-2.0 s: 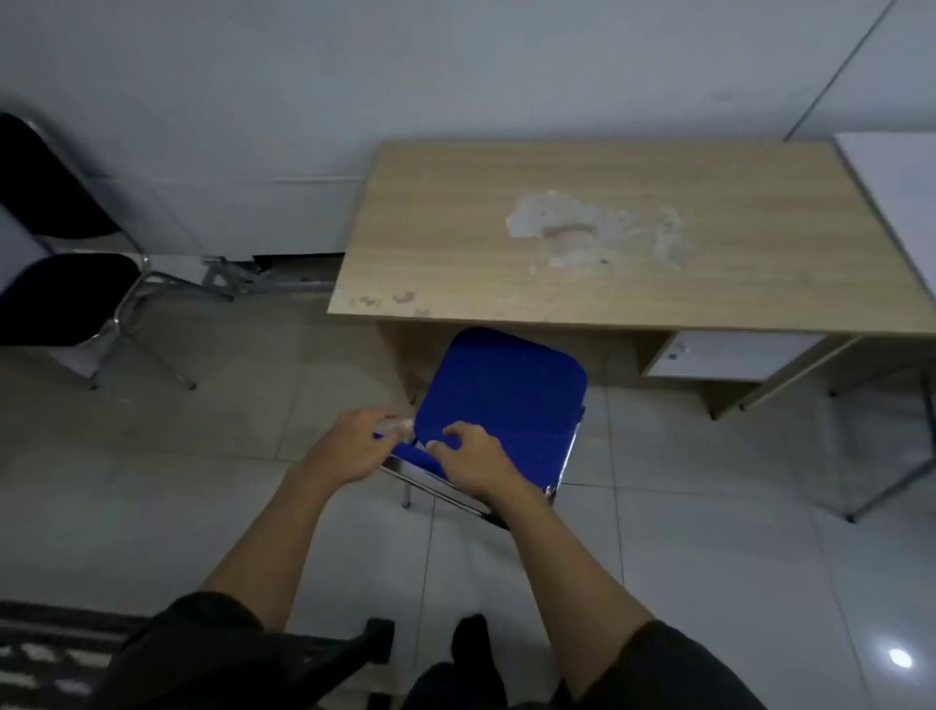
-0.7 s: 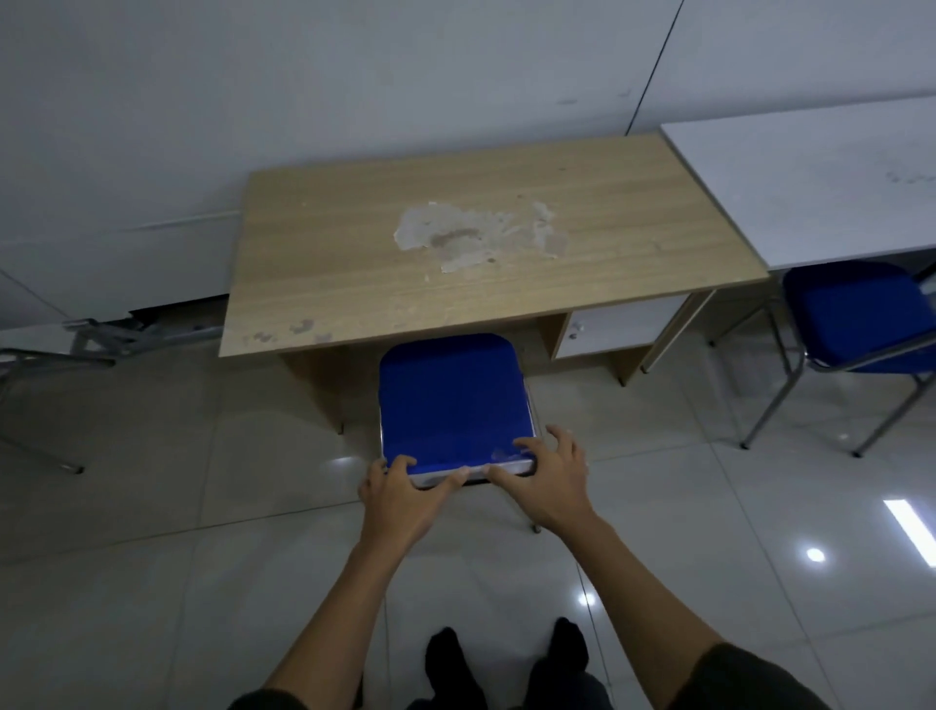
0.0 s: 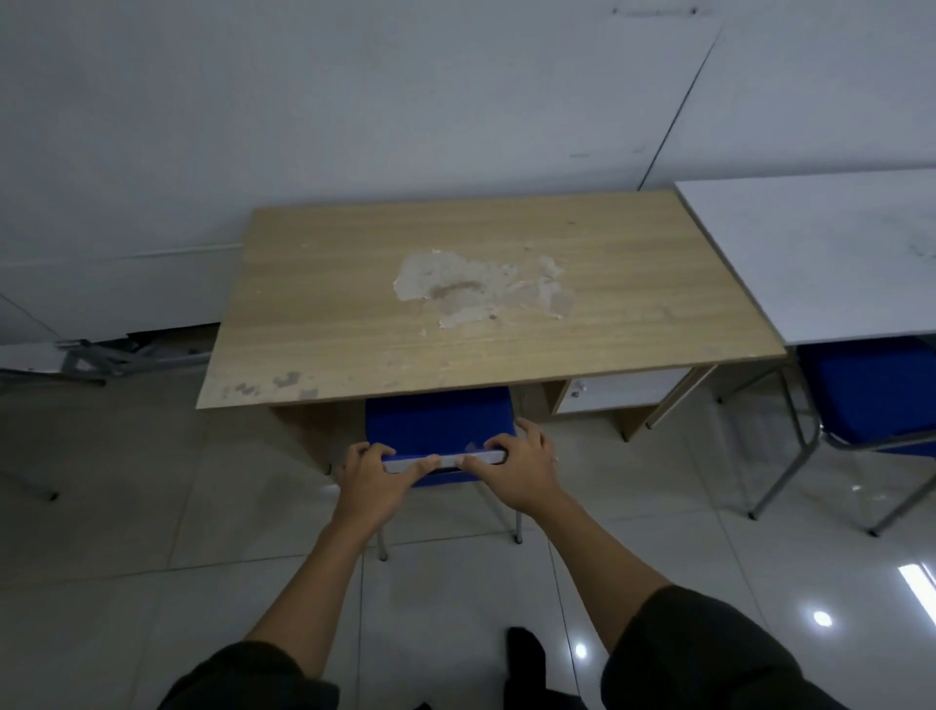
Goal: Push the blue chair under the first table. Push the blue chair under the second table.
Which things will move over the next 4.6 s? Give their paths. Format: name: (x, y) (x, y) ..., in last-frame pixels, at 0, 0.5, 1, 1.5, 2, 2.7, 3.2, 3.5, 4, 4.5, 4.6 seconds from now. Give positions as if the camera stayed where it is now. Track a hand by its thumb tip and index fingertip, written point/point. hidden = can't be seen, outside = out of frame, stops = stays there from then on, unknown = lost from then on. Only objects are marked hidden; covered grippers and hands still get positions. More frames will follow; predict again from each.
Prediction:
blue chair with chrome frame: (439, 436) (431, 403) (461, 423) (358, 424) stops
blue chair with chrome frame: (875, 398) (875, 398) (875, 398) (875, 398) (875, 398) (875, 398) (870, 397) (873, 402) (832, 410) (824, 410) (821, 408)
left hand: (438, 456)/(398, 460) (425, 392)/(394, 400) (475, 375)/(448, 384) (791, 405)/(726, 389) outside outside outside outside outside outside outside
right hand: (460, 457)/(481, 455) (446, 391)/(469, 391) (481, 405)/(501, 378) (799, 442)/(825, 411) outside outside outside outside outside outside outside

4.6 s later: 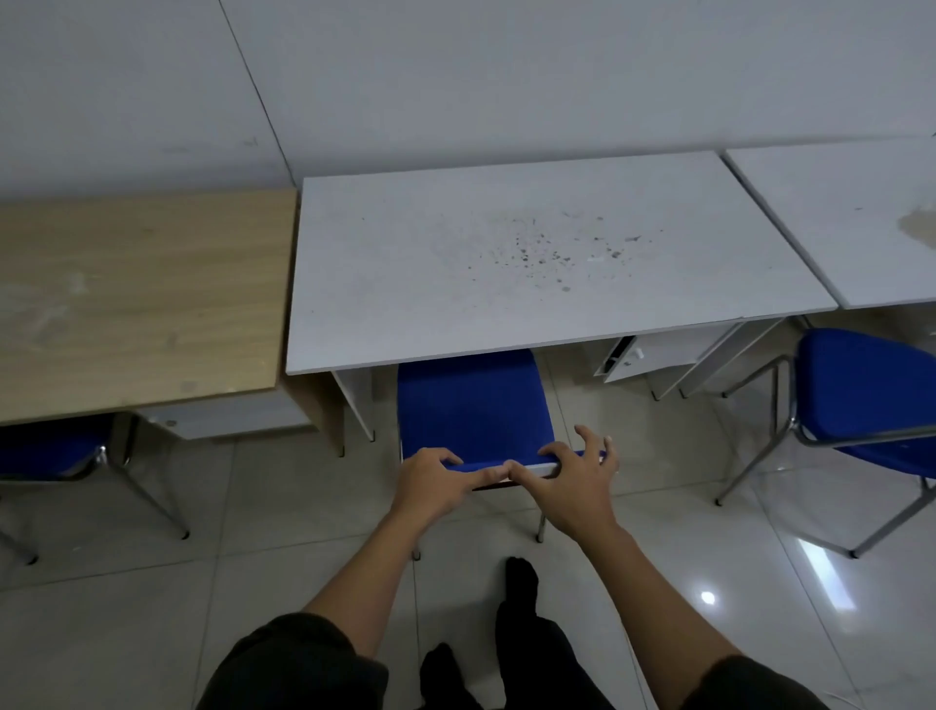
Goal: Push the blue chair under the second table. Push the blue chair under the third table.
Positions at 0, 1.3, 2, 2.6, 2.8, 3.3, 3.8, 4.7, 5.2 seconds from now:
blue chair with chrome frame: (474, 425) (475, 395) (464, 384) stops
blue chair with chrome frame: (872, 403) (872, 403) (872, 403) (872, 403) (872, 403) (872, 403) (893, 410) (933, 429) (912, 407)
left hand: (504, 463)/(464, 464) (507, 317)/(488, 347) (724, 365)/(713, 370) outside outside outside outside outside outside
right hand: (508, 465)/(537, 456) (509, 342)/(533, 339) (703, 411)/(720, 399) outside outside outside outside outside outside

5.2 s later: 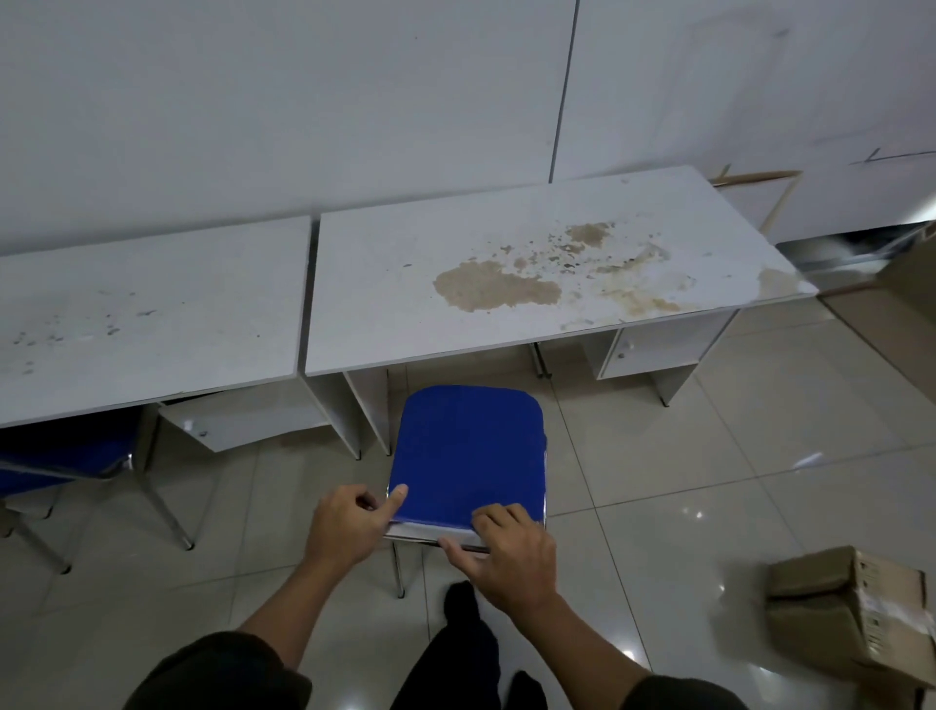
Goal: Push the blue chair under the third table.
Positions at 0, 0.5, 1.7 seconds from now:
blue chair with chrome frame: (468, 468) (479, 439) (492, 402)
left hand: (401, 484)/(378, 522) (449, 443)/(431, 475) (453, 322)/(440, 344)
right hand: (447, 532)/(479, 528) (502, 469)/(529, 467) (499, 337)/(524, 338)

